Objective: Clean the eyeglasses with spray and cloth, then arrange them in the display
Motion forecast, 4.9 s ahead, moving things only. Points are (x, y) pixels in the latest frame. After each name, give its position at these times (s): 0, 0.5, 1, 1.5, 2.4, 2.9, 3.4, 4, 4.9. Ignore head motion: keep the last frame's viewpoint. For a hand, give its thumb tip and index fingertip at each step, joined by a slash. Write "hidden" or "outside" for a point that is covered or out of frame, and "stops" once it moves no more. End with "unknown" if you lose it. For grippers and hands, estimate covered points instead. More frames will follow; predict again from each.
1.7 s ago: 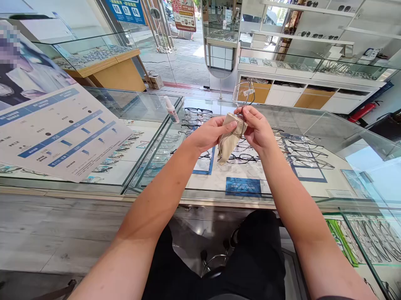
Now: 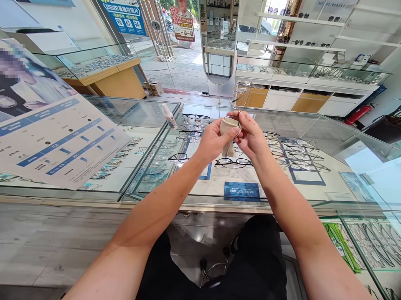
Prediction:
clear grey-framed eyeglasses: (238, 112) (233, 109) (238, 115) (235, 112) (239, 114) (237, 110) (238, 115) (227, 111) (239, 109)
beige cleaning cloth: (229, 134) (225, 140) (233, 140) (228, 139) (232, 139) (231, 144) (222, 131) (228, 118) (217, 128)
left hand: (244, 130)/(238, 125) (236, 119)/(234, 125) (239, 134)/(237, 132) (242, 130)/(237, 124) (242, 141)/(239, 129) (234, 119)/(236, 127) (213, 111)/(223, 110) (220, 114)/(231, 105) (222, 110)/(217, 112)
right hand: (239, 111)/(233, 116) (234, 114)/(234, 122) (241, 110)/(238, 118) (237, 111)/(233, 118) (240, 109)/(236, 118) (237, 113)/(235, 121) (237, 112)/(237, 120) (221, 122)/(220, 126) (245, 106)/(241, 114)

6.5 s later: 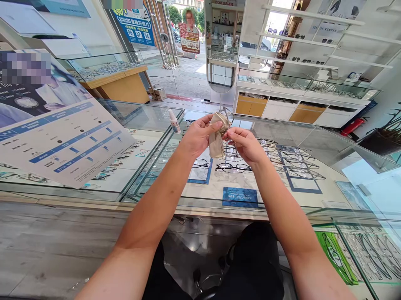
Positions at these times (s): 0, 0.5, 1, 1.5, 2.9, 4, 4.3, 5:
clear grey-framed eyeglasses: (226, 127) (224, 127) (221, 131) (223, 132) (227, 123) (208, 130) (219, 126) (227, 130)
beige cleaning cloth: (217, 133) (216, 134) (215, 138) (216, 136) (215, 130) (196, 119) (200, 147) (211, 127)
left hand: (225, 123)/(220, 120) (227, 130)/(223, 125) (222, 116)/(220, 126) (228, 120)/(223, 126) (209, 103)/(220, 113) (180, 94)/(194, 96) (199, 106)/(206, 125) (237, 139)/(226, 113)
right hand: (226, 131)/(226, 138) (228, 130)/(227, 139) (226, 133)/(226, 141) (225, 133)/(224, 142) (227, 127)/(230, 135) (216, 141)/(218, 145) (238, 125)/(236, 131) (240, 128)/(239, 139)

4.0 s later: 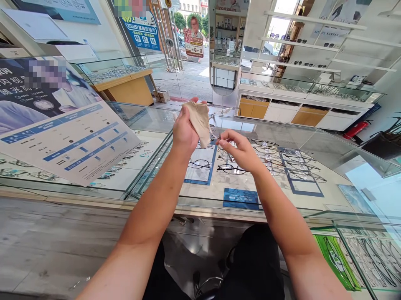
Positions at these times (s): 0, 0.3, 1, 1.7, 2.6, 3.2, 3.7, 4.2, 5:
clear grey-framed eyeglasses: (211, 132) (221, 128) (228, 132) (253, 18) (249, 30) (249, 40) (241, 45) (236, 76) (240, 74)
beige cleaning cloth: (199, 122) (202, 148) (213, 129) (185, 27) (194, 39) (195, 51) (189, 50) (200, 75) (208, 78)
left hand: (184, 97)/(198, 100) (202, 109)/(208, 127) (238, 140)/(228, 115) (240, 49)/outside (242, 57)/(216, 5) (240, 56)/(214, 32) (234, 59)/(210, 37) (226, 84)/(212, 70) (232, 83)/(219, 63)
right hand: (218, 142)/(220, 146) (239, 127)/(238, 133) (241, 130)/(240, 140) (263, 56)/outside (273, 54)/(293, 15) (273, 60)/(288, 34) (266, 65)/(277, 42) (256, 89)/(264, 73) (259, 89)/(265, 77)

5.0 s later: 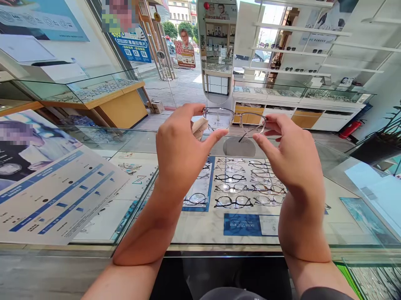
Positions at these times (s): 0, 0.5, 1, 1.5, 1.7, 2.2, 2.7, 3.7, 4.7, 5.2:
clear grey-framed eyeglasses: (234, 120) (235, 107) (230, 99) (227, 100) (228, 101) (234, 107) (233, 107) (235, 103) (201, 141) (191, 178)
beige cleaning cloth: (199, 127) (200, 125) (193, 125) (192, 127) (194, 127) (199, 125) (198, 125) (216, 165) (156, 172) (157, 172)
left hand: (226, 129)/(210, 111) (224, 117)/(206, 93) (222, 106)/(185, 77) (225, 109)/(177, 79) (225, 109)/(178, 76) (223, 116)/(199, 80) (226, 119)/(202, 81) (222, 104)/(228, 113) (161, 125)/(168, 140) (139, 145)/(144, 155)
right hand: (256, 135)/(261, 118) (249, 128)/(251, 89) (263, 122)/(267, 90) (263, 117)/(263, 86) (271, 112)/(261, 91) (285, 106)/(269, 99) (265, 109)/(260, 95) (252, 121)/(247, 109) (211, 157)/(215, 160) (194, 188)/(197, 188)

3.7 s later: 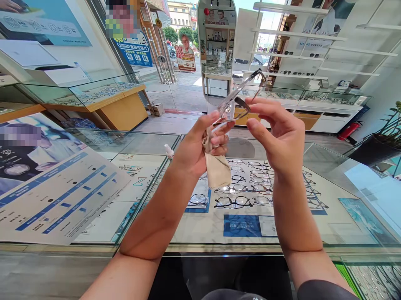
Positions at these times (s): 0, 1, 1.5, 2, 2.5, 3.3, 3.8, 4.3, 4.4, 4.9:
clear grey-framed eyeglasses: (233, 107) (202, 142) (192, 179) (189, 179) (190, 170) (190, 170) (190, 170) hidden hidden hidden
beige cleaning cloth: (216, 165) (158, 173) (157, 173) (159, 175) (154, 177) (153, 180) (149, 182) (182, 182) (188, 184) (196, 178)
thin round-framed eyeglasses: hidden (196, 163) (196, 163) (196, 163) (195, 163) (198, 162) (231, 158) (224, 159) (221, 160) (218, 164)
left hand: (221, 107)/(227, 116) (163, 128)/(169, 142) (140, 147)/(146, 157) (144, 147)/(147, 158) (143, 150)/(143, 158) (137, 149)/(142, 161) (138, 154)/(139, 164) (207, 160)/(201, 162) (218, 161)/(214, 164) (216, 166)/(215, 164)
right hand: (249, 123)/(245, 112) (211, 157)/(215, 159) (194, 188)/(197, 189) (194, 190)/(198, 191) (197, 175)/(197, 175) (201, 171)/(200, 172) (231, 163)/(231, 161) (230, 163)/(224, 164) (229, 164)/(222, 165) (221, 170)/(215, 171)

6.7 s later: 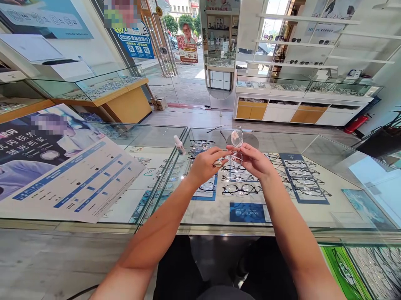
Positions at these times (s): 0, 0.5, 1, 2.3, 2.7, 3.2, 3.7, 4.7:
beige cleaning cloth: (216, 163) (214, 159) (194, 149) (199, 163) (208, 172) (204, 172) (201, 157) (209, 161)
small white spray bottle: (179, 145) (179, 145) hidden (197, 139) (203, 146) (196, 146) (200, 147) (215, 159)
thin round-framed eyeglasses: (236, 148) (242, 143) (256, 137) (256, 137) (246, 142) (238, 147) (226, 152) (232, 150)
left hand: (228, 161)/(231, 155) (227, 158)/(223, 156) (207, 139)/(189, 128) (200, 134)/(203, 140) (210, 141)/(209, 144) (178, 127)/(199, 155) (198, 138)/(205, 152) (223, 158)/(215, 161)
right hand: (239, 148)/(242, 152) (244, 145)/(245, 149) (259, 139)/(256, 142) (256, 142)/(256, 145) (246, 144)/(248, 148) (238, 148)/(241, 151) (226, 155)/(227, 158) (233, 147)/(233, 150)

